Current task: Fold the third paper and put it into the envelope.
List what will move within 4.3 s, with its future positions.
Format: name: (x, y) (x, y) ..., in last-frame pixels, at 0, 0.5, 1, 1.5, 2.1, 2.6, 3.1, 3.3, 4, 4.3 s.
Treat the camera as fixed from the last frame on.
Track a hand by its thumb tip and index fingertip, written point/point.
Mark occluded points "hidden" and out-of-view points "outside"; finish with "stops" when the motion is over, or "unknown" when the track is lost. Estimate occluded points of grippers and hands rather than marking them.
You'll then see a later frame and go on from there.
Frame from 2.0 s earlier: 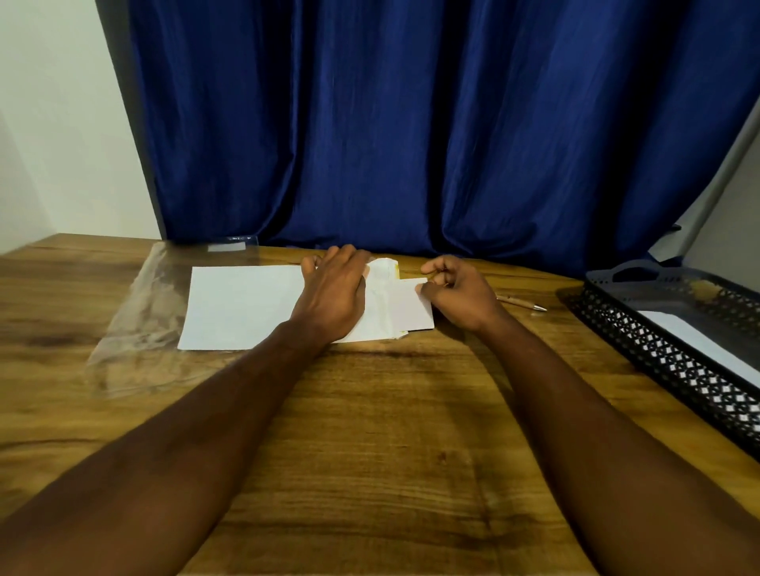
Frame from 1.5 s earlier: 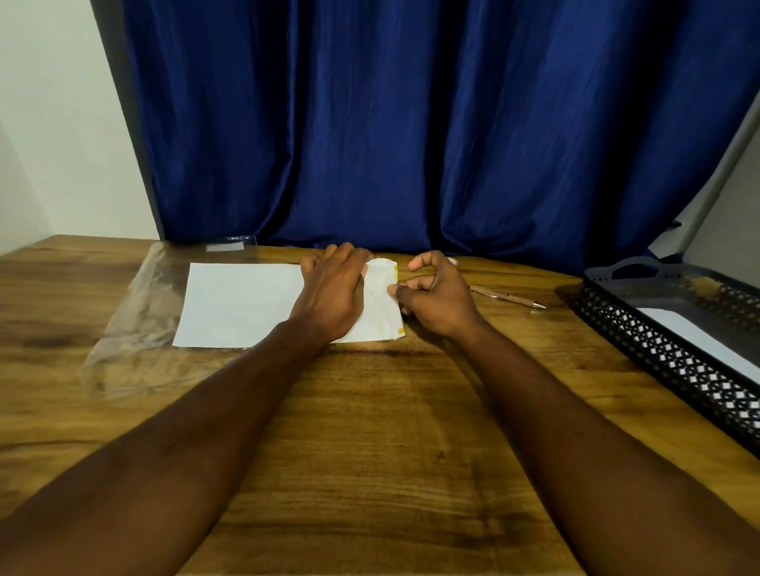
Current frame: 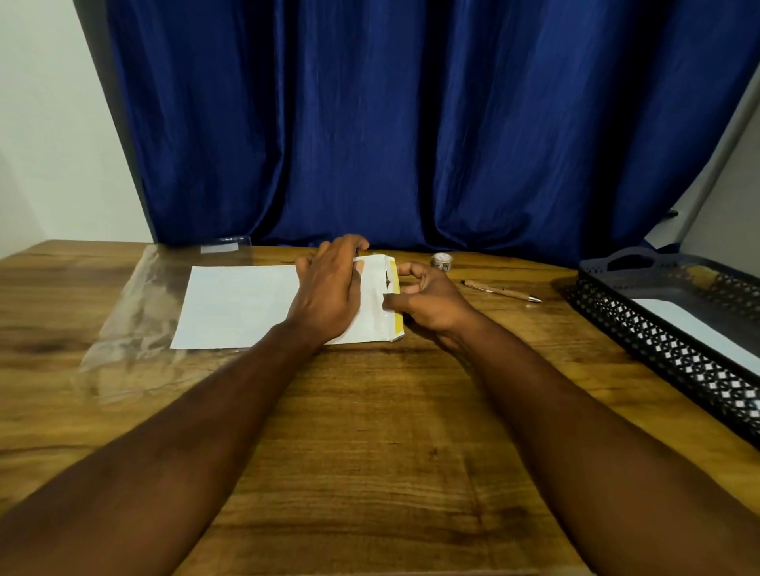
white envelope: (286, 305) (298, 319) (295, 320) (295, 320) (294, 321) (305, 293) (359, 291) (362, 309) stops
clear plastic sleeve: (167, 317) (167, 317) (167, 317) (167, 317) (167, 317) (167, 317) (167, 317) (167, 317) (192, 312) (171, 316)
left hand: (356, 264)/(364, 244) (392, 314)/(383, 295) (385, 318)/(391, 282) (381, 312)/(383, 296) (381, 308)/(362, 284) (382, 267)/(375, 256) (388, 285)/(393, 282) (396, 323)/(400, 317) (335, 280)/(307, 280) (307, 265)/(274, 267)
right hand: (379, 308)/(384, 276) (404, 302)/(411, 284) (386, 303)/(387, 280) (393, 331)/(395, 294) (391, 338)/(400, 288) (404, 303)/(404, 293) (447, 302)/(442, 299) (454, 311)/(442, 308) (404, 303)/(406, 291) (409, 312)/(415, 296)

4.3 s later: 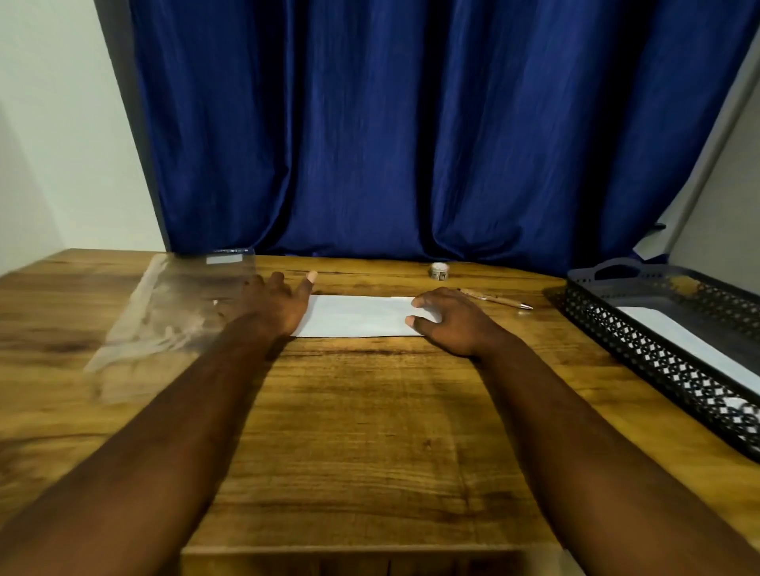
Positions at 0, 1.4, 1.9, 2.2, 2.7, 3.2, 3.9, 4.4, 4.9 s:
white envelope: (362, 316) (373, 316) stops
small roll of stamp tape: (439, 271) (435, 265) (418, 262) (414, 264) (405, 277) (403, 276) (404, 279) (420, 277) (428, 277)
left hand: (312, 273)/(281, 275) (413, 289)/(393, 282) (419, 277)/(406, 245) (422, 284)/(412, 255) (406, 293)/(406, 263) (414, 292)/(408, 267) (418, 288)/(399, 287) (426, 301)/(407, 267) (436, 313)/(417, 285)
right hand: (407, 317)/(413, 303) (438, 272)/(445, 270) (422, 284)/(420, 269) (420, 288)/(411, 272) (414, 277)/(410, 261) (417, 272)/(415, 274) (445, 261)/(439, 259) (435, 269)/(426, 270) (434, 269)/(434, 272)

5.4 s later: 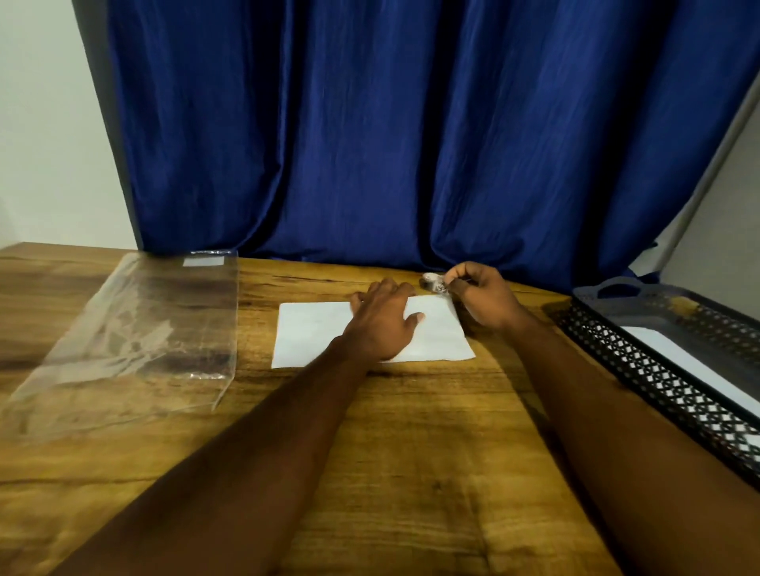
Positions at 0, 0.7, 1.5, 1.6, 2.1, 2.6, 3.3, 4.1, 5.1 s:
white envelope: (368, 331) (354, 324) (354, 325) (353, 326) (353, 326) (351, 326) (353, 325) (358, 316) (398, 287)
small printed stamp: (439, 286) (435, 296) (436, 295) (435, 296) (436, 297) (436, 298) (437, 298) (441, 295) (460, 307)
left hand: (421, 309)/(413, 287) (405, 282)/(402, 280) (406, 283)/(400, 285) (407, 283)/(400, 285) (406, 282)/(400, 283) (406, 282)/(399, 285) (429, 297)/(403, 288) (434, 295)/(407, 276) (366, 276)/(338, 257)
right hand: (450, 281)/(446, 284) (442, 289)/(438, 289) (442, 288)/(440, 290) (442, 288)/(439, 289) (443, 288)/(439, 291) (439, 291)/(443, 287) (433, 291)/(435, 281) (440, 287)/(439, 278) (466, 290)/(456, 283)

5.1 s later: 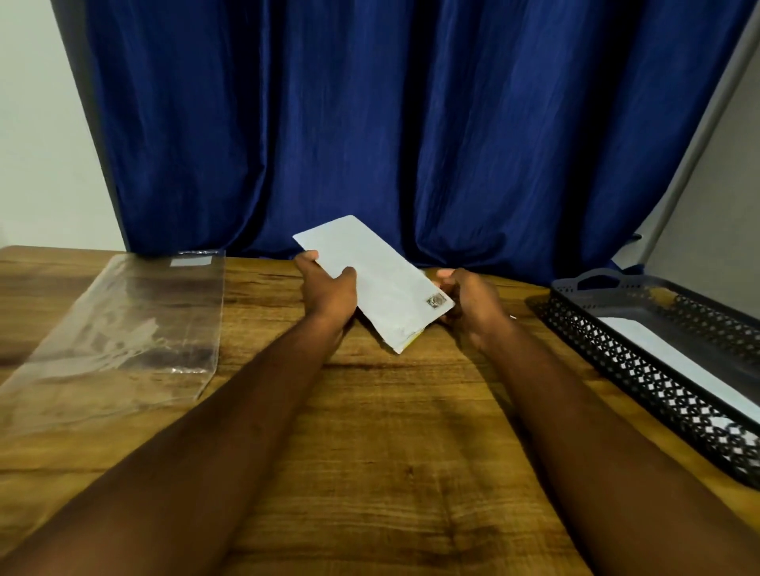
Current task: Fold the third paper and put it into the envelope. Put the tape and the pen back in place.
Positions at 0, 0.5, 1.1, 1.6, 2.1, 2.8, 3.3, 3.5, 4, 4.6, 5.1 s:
white envelope: (375, 281) (408, 291) (603, 242) (733, 370) (700, 369) stops
small roll of stamp tape: (412, 274) (412, 274) (412, 274) (412, 274) (412, 274) (412, 274) (442, 282) (455, 287) stops
wooden pen: (506, 316) (506, 316) (506, 316) (506, 316) (506, 316) (475, 306) stops
clear plastic sleeve: (133, 334) (133, 334) (133, 334) (133, 334) (133, 334) (133, 334) (133, 334) (133, 334) (133, 334) (133, 334) outside
small printed stamp: (436, 300) (456, 339) (630, 312) outside outside outside outside outside outside hidden hidden
left hand: (346, 272)/(319, 254) (381, 272)/(353, 257) (495, 253)/(481, 273) (638, 303)/(611, 319) (596, 299)/(579, 309) (414, 284)/(400, 268) (447, 279)/(441, 286) (462, 282)/(454, 287) (456, 283)/(445, 270) (349, 307)/(324, 278) (233, 327)/(200, 304)
right hand: (444, 284)/(434, 277) (431, 286)/(428, 285) (615, 243)/(605, 245) (717, 356)/(713, 350) (675, 316)/(675, 304) (476, 311)/(475, 304) (473, 307)/(464, 302) (471, 307)/(462, 300) (476, 299)/(470, 291) (408, 328)/(400, 328) (324, 333)/(318, 333)

